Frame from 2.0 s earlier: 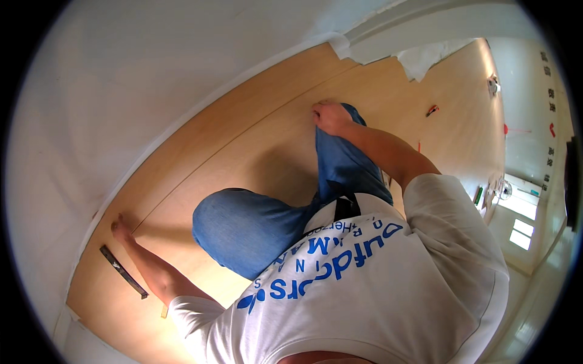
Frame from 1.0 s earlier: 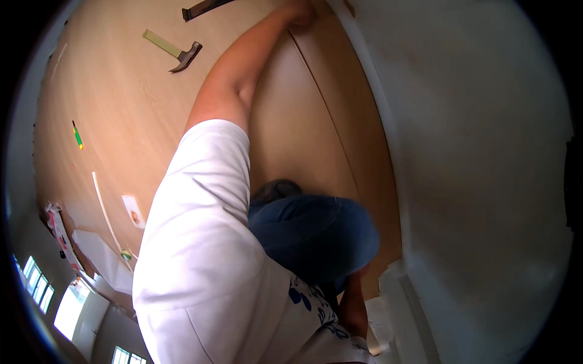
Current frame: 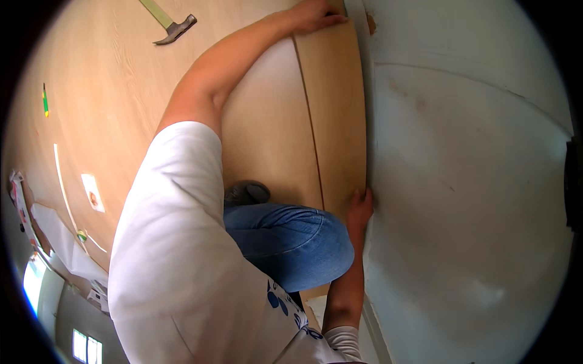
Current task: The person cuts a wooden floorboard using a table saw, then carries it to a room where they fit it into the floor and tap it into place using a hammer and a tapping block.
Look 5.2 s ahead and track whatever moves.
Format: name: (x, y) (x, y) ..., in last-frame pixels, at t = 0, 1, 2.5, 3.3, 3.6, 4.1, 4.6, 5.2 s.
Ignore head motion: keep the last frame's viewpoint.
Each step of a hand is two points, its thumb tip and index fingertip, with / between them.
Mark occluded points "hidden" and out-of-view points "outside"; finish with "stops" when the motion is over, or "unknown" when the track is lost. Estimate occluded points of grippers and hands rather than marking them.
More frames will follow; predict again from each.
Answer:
light wooden floorboard: (341, 150) (345, 150) (343, 156) (343, 155) (344, 155) (345, 155) (333, 161) (327, 152)
left hand: (347, 20)/(334, 19) (346, 24)/(341, 22) (356, 60)/(360, 52) (378, 107)/(358, 99) (379, 105)/(359, 99) (378, 105)/(360, 100) (368, 104)/(360, 98) (338, 120)/(354, 104)
right hand: (357, 190)/(368, 188) (362, 192)/(366, 187) (362, 192)/(365, 189) (359, 207)/(360, 207) (360, 206)/(361, 205) (363, 205)/(363, 204) (352, 218)/(357, 214) (351, 210)/(356, 209)

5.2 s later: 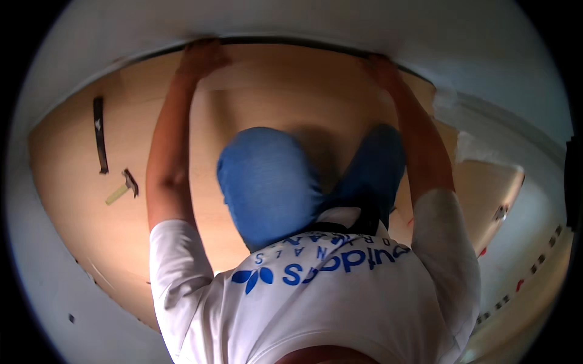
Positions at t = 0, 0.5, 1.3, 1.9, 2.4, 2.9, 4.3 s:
light wooden floorboard: (296, 66) (314, 71) (311, 65) (317, 67) (314, 68) (299, 71) (258, 67)
left hand: (229, 62)/(218, 44) (218, 67)/(208, 38) (226, 70)/(213, 38) (220, 71)/(210, 39) (221, 71)/(212, 40) (237, 71)/(228, 46) (140, 88)/(141, 87)
right hand: (361, 66)/(368, 59) (364, 65)/(370, 56) (359, 72)/(371, 55) (357, 72)/(368, 54) (362, 71)/(372, 55) (376, 77)/(384, 62) (338, 71)/(351, 49)

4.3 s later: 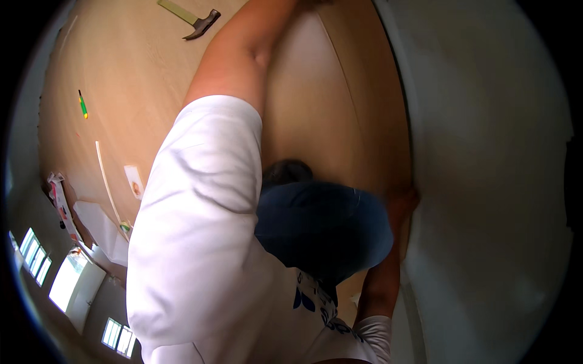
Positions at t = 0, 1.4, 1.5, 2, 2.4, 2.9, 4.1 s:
light wooden floorboard: (381, 127) (388, 138) (388, 136) (388, 133) (387, 139) (390, 148) (385, 144)
left hand: (334, 4)/(334, 4) (376, 22)/(389, 19) (378, 23)/(397, 23) (357, 21)/(390, 19) (361, 26)/(378, 18) (378, 69)/(385, 53) (396, 73)/(394, 66)

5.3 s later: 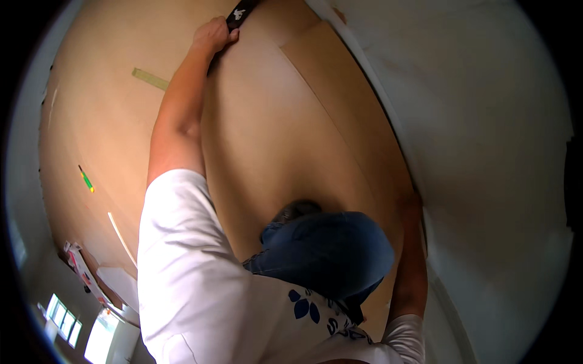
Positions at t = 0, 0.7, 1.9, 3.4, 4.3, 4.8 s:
light wooden floorboard: (369, 141) (381, 156) (379, 152) (386, 167) (387, 179) (384, 172)
claw hammer with yellow-green handle: (157, 82) (157, 82) (269, 132) (340, 189) (355, 179) (330, 159)
black metal pull bar: (233, 22) (354, 135) (350, 152) (333, 134) stops
left hand: (236, 29)/(221, 25) (346, 146)/(337, 128) (262, 157)/(262, 135) (363, 122)/(382, 101) (353, 121)/(383, 103) (349, 118)/(382, 102)
right hand: (397, 200)/(410, 194) (394, 194)/(413, 188) (401, 192)/(413, 186) (395, 191)/(411, 183) (344, 193)/(353, 185) (320, 173)/(333, 165)

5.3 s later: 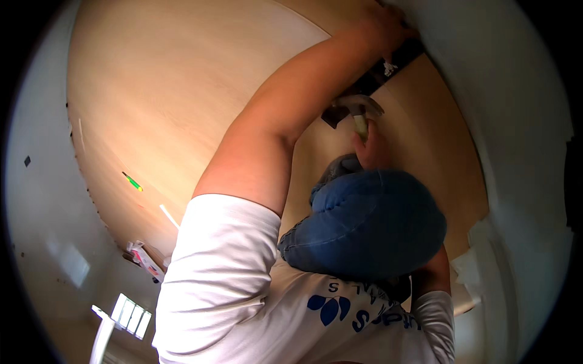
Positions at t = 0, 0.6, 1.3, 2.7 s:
claw hammer with yellow-green handle: (360, 118) (403, 18) (308, 4) (366, 127)
black metal pull bar: (373, 79) (395, 74) (406, 72) (391, 80)
left hand: (389, 55)/(416, 33) (402, 62)/(415, 34) (411, 57)/(415, 33) (404, 62)/(421, 38)
right hand: (354, 134)/(364, 122) (410, 46)/(409, 25) (339, 12)/(343, 1) (363, 152)/(372, 140)

